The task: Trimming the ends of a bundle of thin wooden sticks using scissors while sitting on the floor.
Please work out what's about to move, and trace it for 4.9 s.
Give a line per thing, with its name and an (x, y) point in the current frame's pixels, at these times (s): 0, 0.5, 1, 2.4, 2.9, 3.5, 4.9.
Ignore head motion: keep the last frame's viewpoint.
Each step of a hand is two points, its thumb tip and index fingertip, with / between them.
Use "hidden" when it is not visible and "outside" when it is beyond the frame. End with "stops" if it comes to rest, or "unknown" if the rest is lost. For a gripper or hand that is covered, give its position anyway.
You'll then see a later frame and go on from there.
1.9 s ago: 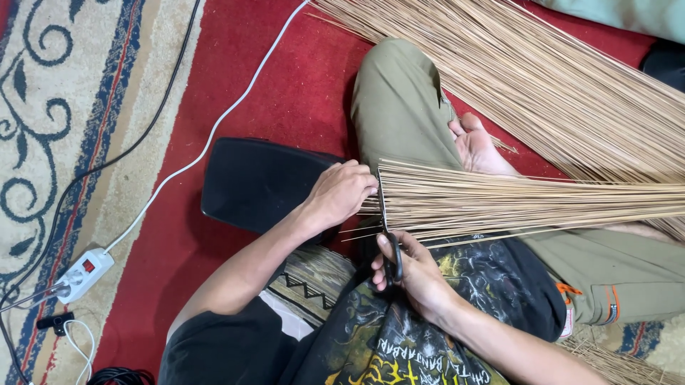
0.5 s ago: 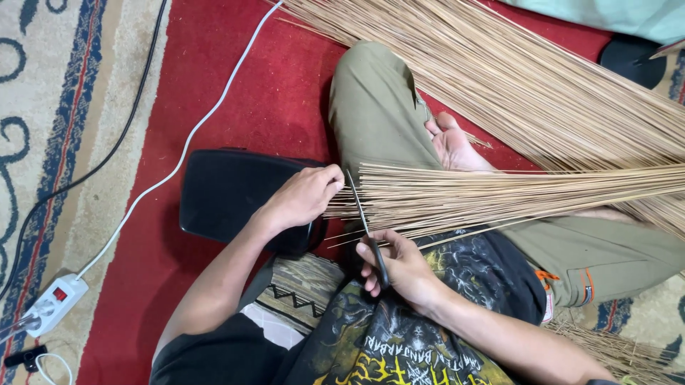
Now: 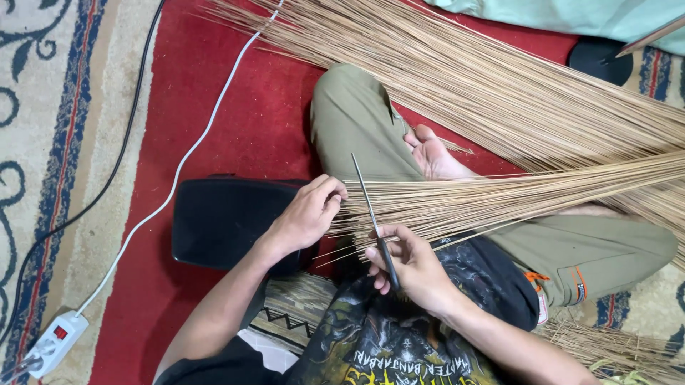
black-handled scissors: (379, 235) (441, 179) (469, 156) (451, 142) (460, 138) (430, 145) (374, 243)
left hand: (335, 198)/(343, 196) (406, 178)/(411, 177) (440, 167)/(440, 168) (418, 161)/(418, 162) (429, 145)/(427, 147) (388, 157)/(389, 153) (333, 187)/(333, 187)
right hand: (370, 251)/(368, 237) (427, 195)/(437, 176) (454, 172)/(468, 152) (449, 162)/(453, 144) (457, 159)/(463, 137) (419, 165)/(432, 141) (374, 258)/(367, 252)

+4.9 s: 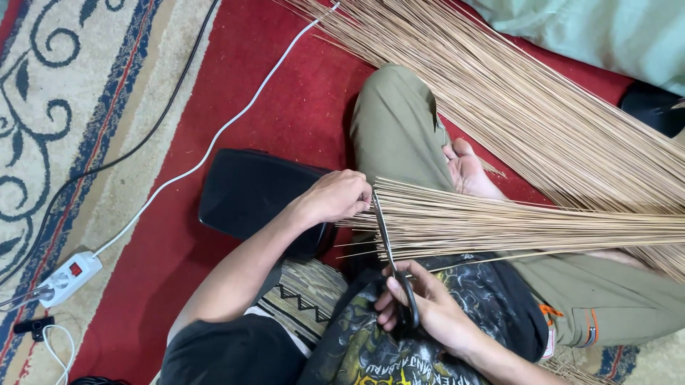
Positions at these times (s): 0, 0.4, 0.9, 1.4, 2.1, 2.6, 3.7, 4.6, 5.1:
black-handled scissors: (393, 267) (394, 269) (388, 256) (384, 247) (383, 248) (382, 249) (383, 247) (380, 252) (377, 256)
left hand: (361, 204)/(360, 204) (362, 199)/(361, 201) (364, 200)/(365, 200) (362, 201)/(363, 202) (361, 201)/(362, 203) (369, 205)/(371, 205) (369, 218)/(365, 220) (368, 220)/(363, 223) (357, 222)/(356, 221)
right hand: (392, 282)/(384, 274) (395, 278)/(383, 282) (386, 266)/(379, 265) (382, 254)/(376, 258) (379, 256)/(373, 258) (379, 256)/(373, 260) (380, 252)/(374, 257) (374, 258)/(368, 259) (374, 265)/(364, 262)

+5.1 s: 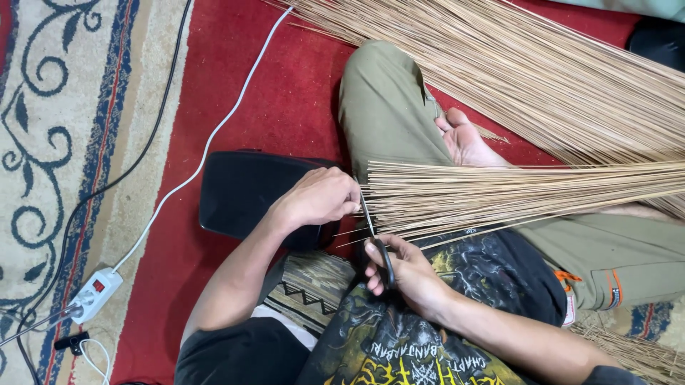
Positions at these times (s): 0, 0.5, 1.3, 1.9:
black-handled scissors: (375, 237) (370, 232) (440, 161) (499, 163)
left hand: (350, 205)/(350, 204) (337, 220)/(338, 220) (409, 182)/(411, 187) (460, 170)/(460, 169)
right hand: (371, 247)/(364, 245) (363, 250)/(357, 240) (418, 193)/(431, 167) (479, 185)/(491, 165)

